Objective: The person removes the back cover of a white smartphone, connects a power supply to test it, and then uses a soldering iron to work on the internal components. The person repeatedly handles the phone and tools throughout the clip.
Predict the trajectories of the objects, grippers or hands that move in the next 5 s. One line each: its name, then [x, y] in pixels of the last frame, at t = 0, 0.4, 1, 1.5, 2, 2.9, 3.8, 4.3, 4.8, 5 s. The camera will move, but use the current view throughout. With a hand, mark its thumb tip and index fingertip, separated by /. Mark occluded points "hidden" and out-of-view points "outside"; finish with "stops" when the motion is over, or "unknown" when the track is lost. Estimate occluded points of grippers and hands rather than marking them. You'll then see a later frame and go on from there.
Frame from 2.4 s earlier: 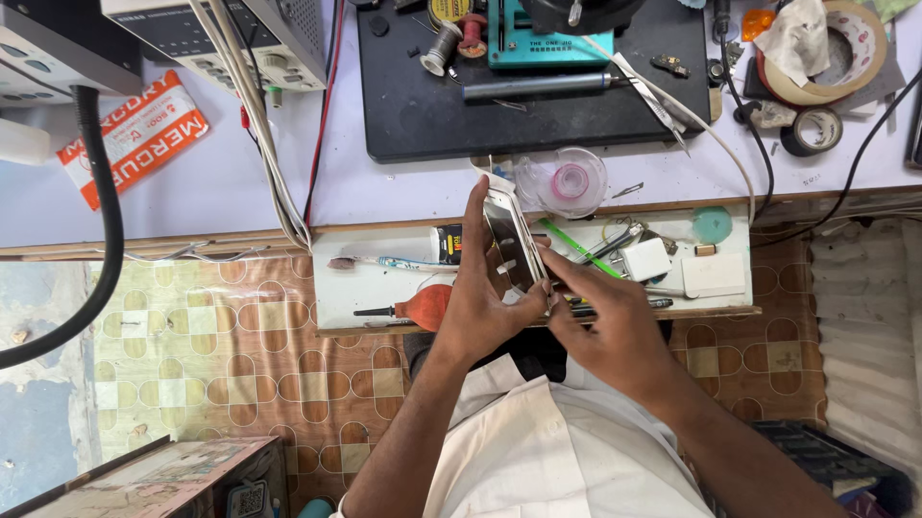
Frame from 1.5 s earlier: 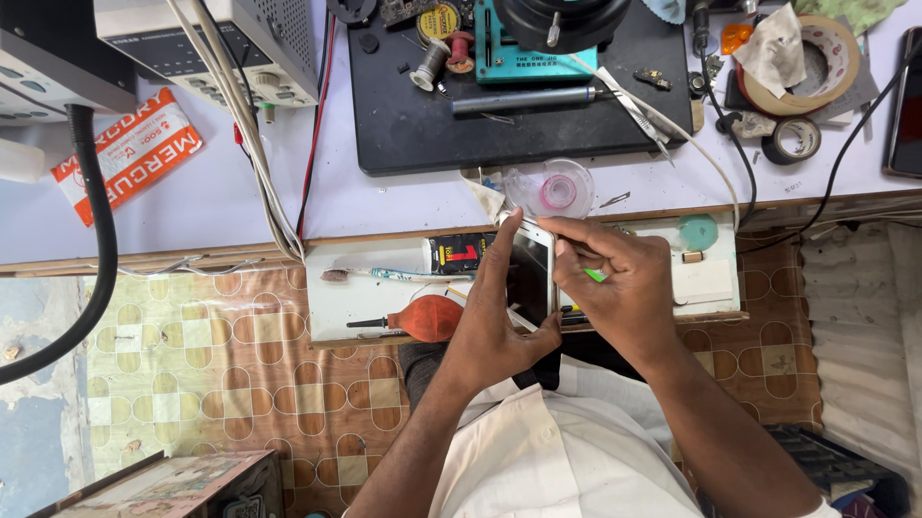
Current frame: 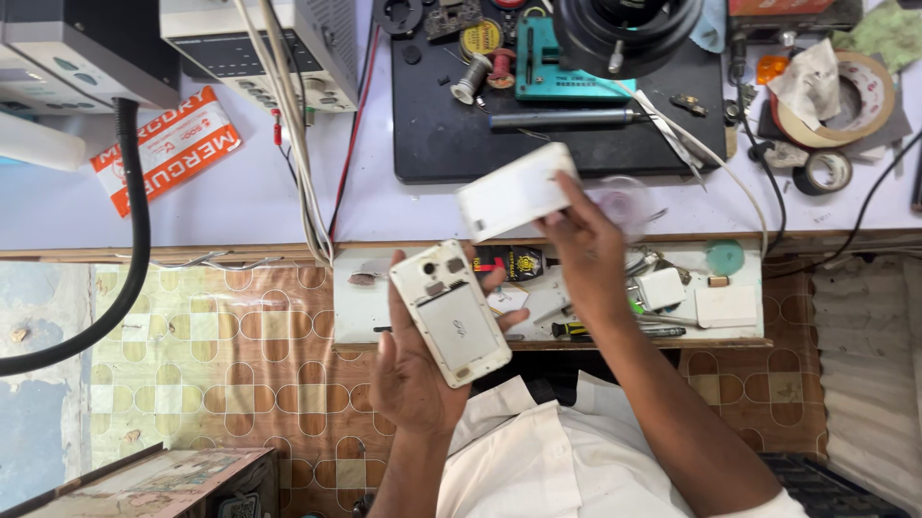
white smartphone: [449, 314] [493, 320] [521, 294] [530, 274] [512, 289] [496, 289] [478, 281] [453, 307] [425, 289] [407, 283]
white phone back cover: [519, 191] [541, 207] [506, 214] stops
white phone battery: [460, 325] [499, 332] [527, 309] [536, 291] [644, 224] [561, 209] stops
clear plastic bottle with pink top: [619, 207] [681, 208] stops
left hand: [381, 338]/[399, 250] [422, 329]/[447, 254] [470, 277]/[489, 226] [492, 262]/[509, 209] [462, 273]/[481, 215] [449, 285]/[470, 210] [479, 327]/[449, 204] [457, 332]/[428, 250] [403, 267]/[441, 270] [388, 259]/[427, 261]
right hand: [550, 215]/[556, 175] [570, 237]/[582, 197] [535, 350]/[541, 329] [542, 336]/[531, 332] [666, 250]/[689, 221] [580, 246]/[560, 232] [555, 260]/[531, 249] [462, 170]/[459, 112] outside outside

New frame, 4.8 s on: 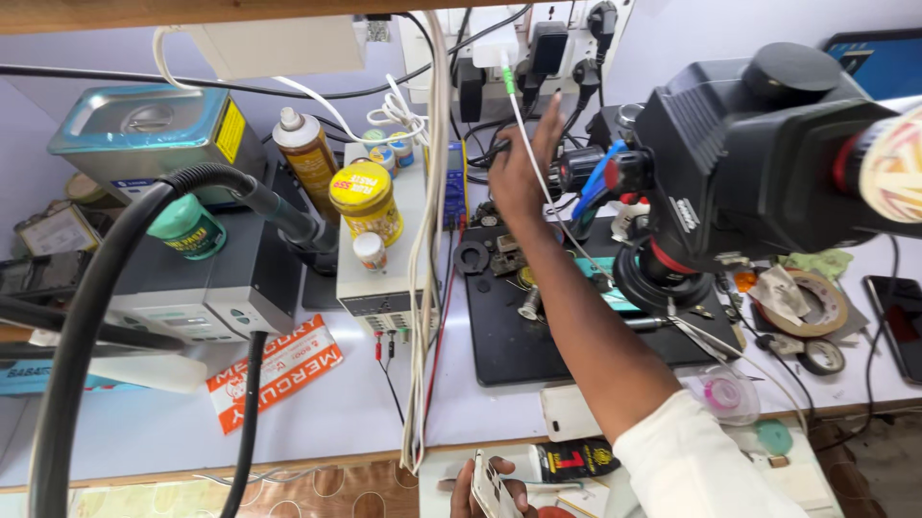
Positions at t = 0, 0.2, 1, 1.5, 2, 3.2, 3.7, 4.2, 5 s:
white smartphone: [493, 489] [475, 484] [484, 510] outside outside [416, 400] [414, 411] outside hidden
left hand: [467, 466]/[507, 467] [453, 458]/[493, 458] [475, 515]/[448, 443] outside/[469, 464] [434, 492]/[420, 453] [379, 367]/[365, 333] [367, 390]/[359, 355] outside [401, 407]/[380, 408]
right hand: [506, 149]/[502, 134] [519, 123]/[509, 120] [437, 333]/[444, 282] [436, 334]/[436, 294] [487, 382]/[488, 342] [437, 330]/[434, 307] [437, 328]/[434, 295] [487, 337]/[486, 309] outside

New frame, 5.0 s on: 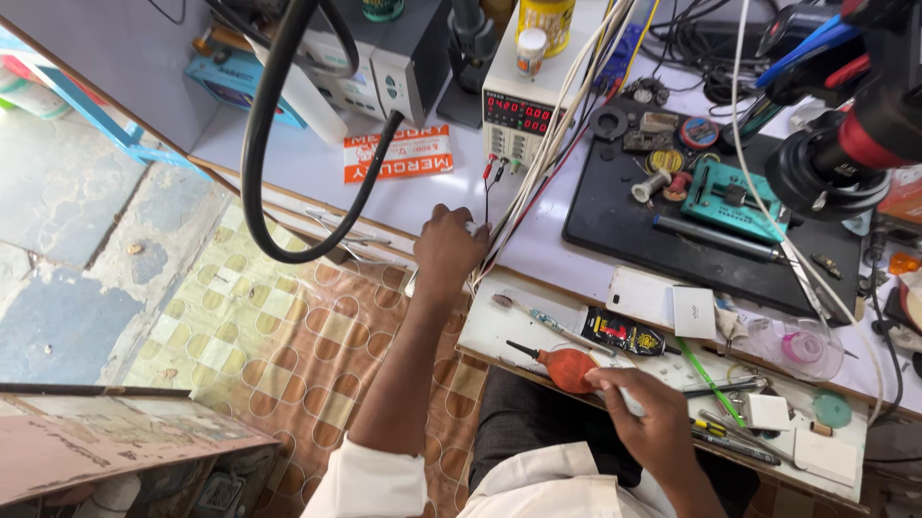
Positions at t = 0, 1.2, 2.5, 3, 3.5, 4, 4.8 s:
white smartphone: hidden [402, 461] [504, 394] [580, 432] [606, 370] [621, 385] [623, 385]
red and black power supply clip leads: hidden [439, 426] [639, 492] [689, 456] [667, 422] [690, 431] [676, 425]
left hand: [486, 229]/[468, 224] [407, 397]/[417, 423] [587, 386]/[598, 336] [584, 372]/[619, 374] [531, 300]/[609, 289] [540, 329]/[627, 336] [546, 340]/[632, 338]
right hand: [604, 384]/[596, 372] [487, 463]/[481, 383] [599, 490]/[612, 479] [659, 463]/[662, 449] [657, 432]/[649, 406] [653, 422]/[666, 405] [637, 404]/[656, 395]

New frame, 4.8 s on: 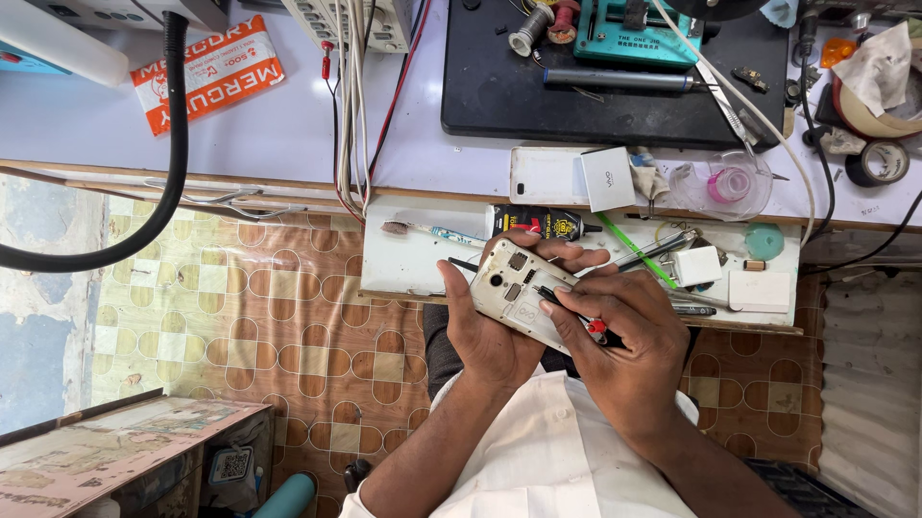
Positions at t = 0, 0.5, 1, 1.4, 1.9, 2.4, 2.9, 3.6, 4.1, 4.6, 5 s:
white smartphone: [529, 295] [528, 293] [526, 291] [530, 294] [528, 299] [529, 297] [528, 297] [511, 283] [531, 254] [539, 274] [539, 273]
red and black power supply clip leads: [591, 324] [586, 320] [600, 310] [589, 288] [558, 286] [556, 285] [552, 284] [531, 268] hidden hidden hidden
left hand: [433, 269]/[529, 239] [438, 269]/[535, 243] [444, 264]/[520, 228] [545, 288]/[522, 245] [550, 295]/[533, 249] [551, 293]/[536, 249] [550, 294]/[534, 251] [531, 279]/[520, 234] [556, 293]/[506, 195] [565, 297]/[508, 201] [567, 295]/[505, 202]
right hand: [548, 311]/[565, 297] [544, 307]/[559, 296] [586, 303]/[592, 270] [589, 296]/[596, 255] [563, 296]/[573, 275] [558, 294]/[567, 278] [555, 292]/[564, 277] [523, 348]/[539, 292] [560, 304]/[551, 263] [577, 284]/[561, 277] [572, 281]/[559, 278]

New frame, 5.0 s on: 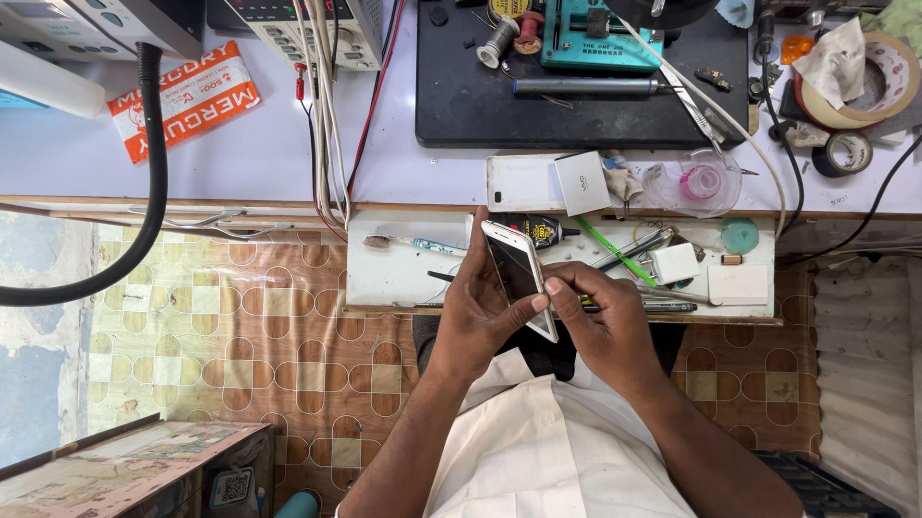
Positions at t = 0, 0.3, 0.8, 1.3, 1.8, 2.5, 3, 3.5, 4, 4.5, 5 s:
white smartphone: [519, 279] [520, 281] [528, 276] [527, 264] [533, 237] [537, 236] [533, 235] [540, 241] [537, 242] stops
left hand: [545, 300]/[483, 211] [546, 301]/[482, 213] [553, 295]/[488, 207] [558, 287]/[480, 196] [560, 263]/[484, 167] [568, 258]/[493, 161] [524, 233]/[495, 178] [499, 239]/[530, 238] [497, 236]/[533, 243] [493, 237]/[530, 245] [490, 233]/[524, 243]
right hand: [551, 286]/[539, 283] [553, 286]/[542, 284] [565, 278]/[555, 277] [568, 267]/[557, 276] [573, 244]/[562, 251] [575, 239]/[565, 246] [571, 240]/[552, 229] [580, 245]/[559, 231] [572, 246]/[555, 230] [562, 250]/[553, 228] [556, 254]/[556, 224]

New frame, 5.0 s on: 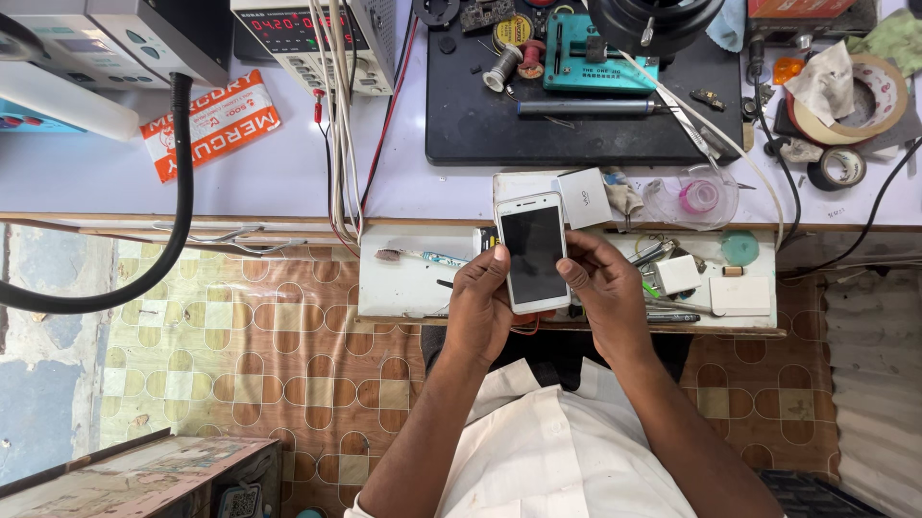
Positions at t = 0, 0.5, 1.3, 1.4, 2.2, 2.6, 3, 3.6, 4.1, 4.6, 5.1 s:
right hand: [560, 266]/[560, 237] [546, 318]/[570, 251] [546, 323]/[565, 260] [547, 321]/[566, 260] [551, 316]/[568, 258] [550, 315]/[568, 257] [549, 315]/[566, 257] [548, 316]/[565, 257] [548, 319]/[567, 262] [551, 313]/[570, 258] [558, 309]/[571, 255]

